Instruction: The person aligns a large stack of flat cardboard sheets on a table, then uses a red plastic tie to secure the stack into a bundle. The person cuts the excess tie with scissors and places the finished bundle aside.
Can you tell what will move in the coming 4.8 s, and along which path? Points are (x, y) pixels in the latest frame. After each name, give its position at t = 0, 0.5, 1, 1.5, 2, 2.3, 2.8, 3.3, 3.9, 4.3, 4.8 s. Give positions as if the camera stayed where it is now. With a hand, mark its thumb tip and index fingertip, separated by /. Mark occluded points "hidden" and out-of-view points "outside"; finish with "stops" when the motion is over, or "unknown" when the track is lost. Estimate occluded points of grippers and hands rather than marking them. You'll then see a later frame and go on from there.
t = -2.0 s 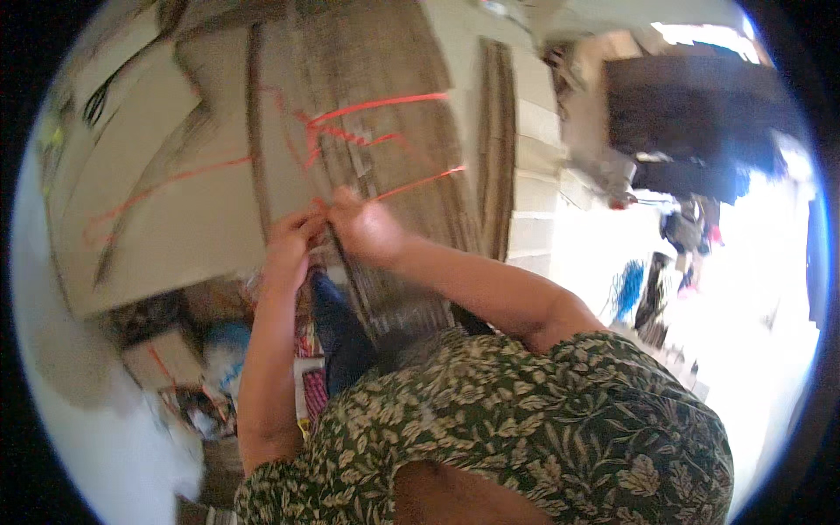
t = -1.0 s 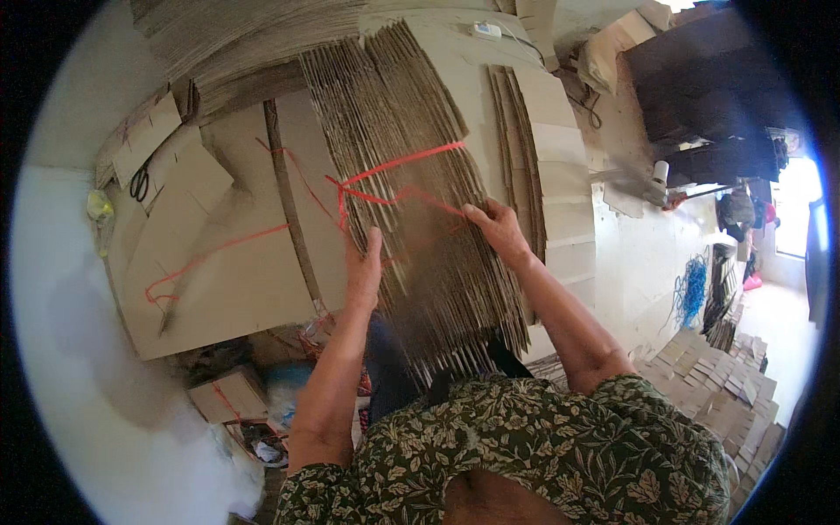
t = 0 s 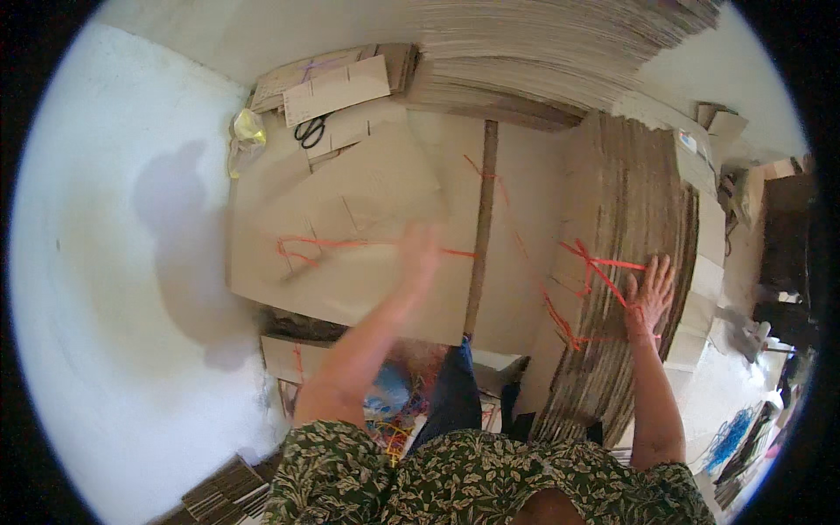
tied bundle of flat cardboard sheets: (617, 269) (616, 269) (627, 275) (636, 279) (625, 273) (616, 273) (607, 285) stops
black-handled scissors: (312, 129) (312, 129) (312, 129) (316, 125) (302, 123) (298, 125) (440, 165) (600, 351) (572, 401) (563, 373) (556, 348)
short red plastic tie offcut: (507, 210) (507, 210) (507, 210) (507, 210) (507, 210) (507, 210) (507, 210) (507, 210) (489, 258) (466, 302) (463, 304)
left hand: (432, 228)/(430, 228) (325, 163)/(314, 156) (313, 154)/(310, 142) (311, 154)/(309, 152) (301, 146)/(300, 142) (286, 149)/(284, 145) (404, 225)/(402, 225) (554, 402)/(557, 389) (528, 321)/(530, 313) (511, 329)/(502, 331) (499, 340)/(494, 341)
right hand: (631, 276)/(656, 255) (644, 288)/(666, 266) (656, 299)/(677, 277) (658, 303)/(679, 280) (656, 301)/(677, 278) (647, 293)/(669, 272) (590, 300)/(617, 273) (557, 363)/(581, 328) (564, 420)/(550, 404) (540, 362)/(521, 377) (551, 337)/(526, 362)

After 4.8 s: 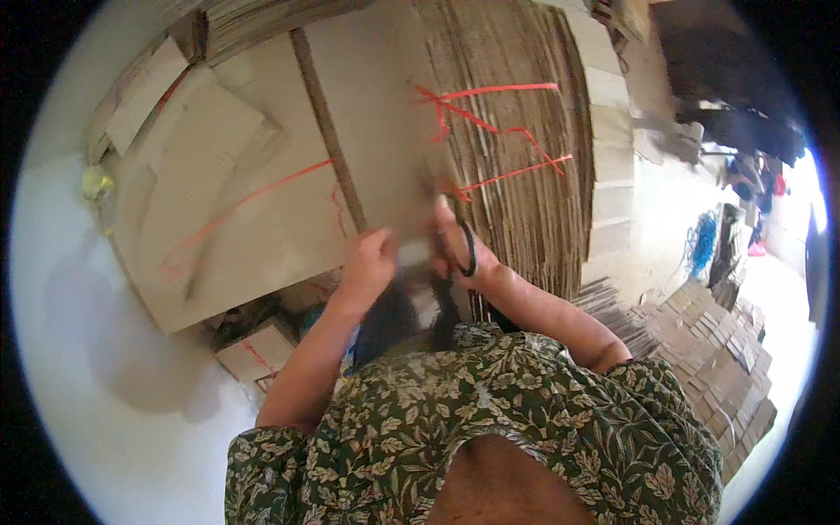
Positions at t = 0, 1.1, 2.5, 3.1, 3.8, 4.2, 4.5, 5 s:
tied bundle of flat cardboard sheets: (499, 138) (499, 138) (706, 182) (669, 352) (680, 379) (681, 343) (689, 356) (713, 332)
black-handled scissors: (444, 217) (378, 170) hidden hidden hidden hidden hidden hidden
short red plastic tie offcut: (341, 217) (187, 182) stops
left hand: (393, 235)/(389, 238) (363, 184)/(354, 173) (659, 286)/(630, 177) (680, 401)/(705, 346) (706, 393)/(724, 359) (711, 364)/(722, 334) (717, 366)/(725, 340) (737, 342)/(742, 318)
right hand: (444, 207)/(434, 245) (382, 190)/(381, 175) (673, 299)/(665, 262) (624, 394)/(625, 372) (643, 409)/(641, 388) (662, 379)/(660, 363) (678, 380)/(675, 372) (705, 362)/(703, 350)

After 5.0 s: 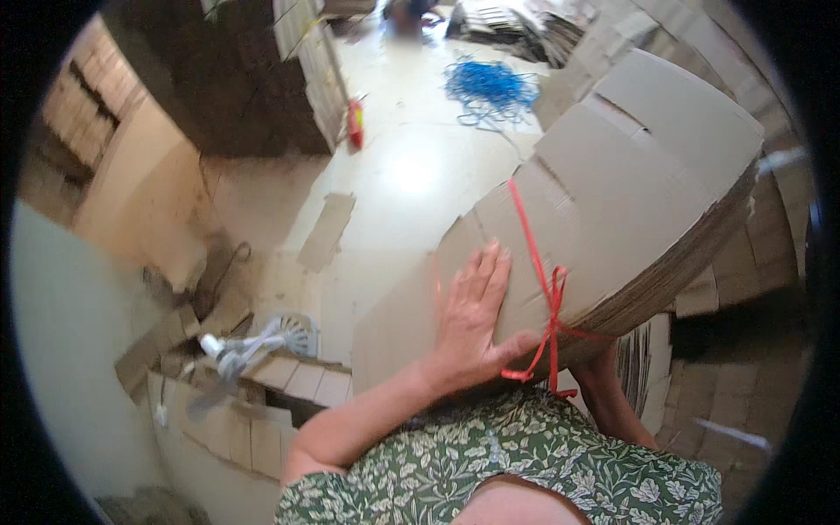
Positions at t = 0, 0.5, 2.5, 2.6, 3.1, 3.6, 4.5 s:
tied bundle of flat cardboard sheets: (571, 236) (462, 216) (362, 231) stops
left hand: (540, 343)/(502, 254) (420, 220)/(401, 196) (404, 408)/(399, 407) (409, 414)/(405, 412) (456, 435)/(453, 435) (498, 488)/(497, 486) outside
right hand: (608, 319)/(583, 309) (516, 240)/(492, 244) (424, 312)/(432, 317) (422, 313)/(430, 317) (419, 323)/(420, 320) (379, 455)/(380, 448) outside/(291, 524)

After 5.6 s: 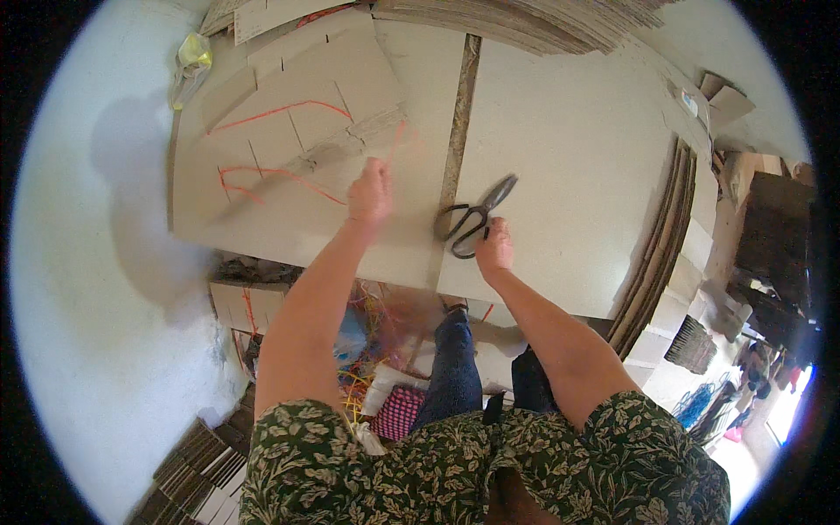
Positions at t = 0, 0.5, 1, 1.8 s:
black-handled scissors: (476, 217) (448, 219) (400, 200) (428, 239)
long red plastic tie piece: (295, 177) (271, 171) (304, 251) (570, 365)
short red plastic tie offcut: (286, 109) (283, 140) (346, 197) (569, 324)
left hand: (383, 177)/(379, 166) (326, 124)/(322, 120) (383, 224)/(390, 229) (483, 309)/(471, 300)
right hand: (478, 237)/(489, 224) (460, 233)/(465, 229) (393, 228)/(388, 226) (558, 324)/(542, 314)

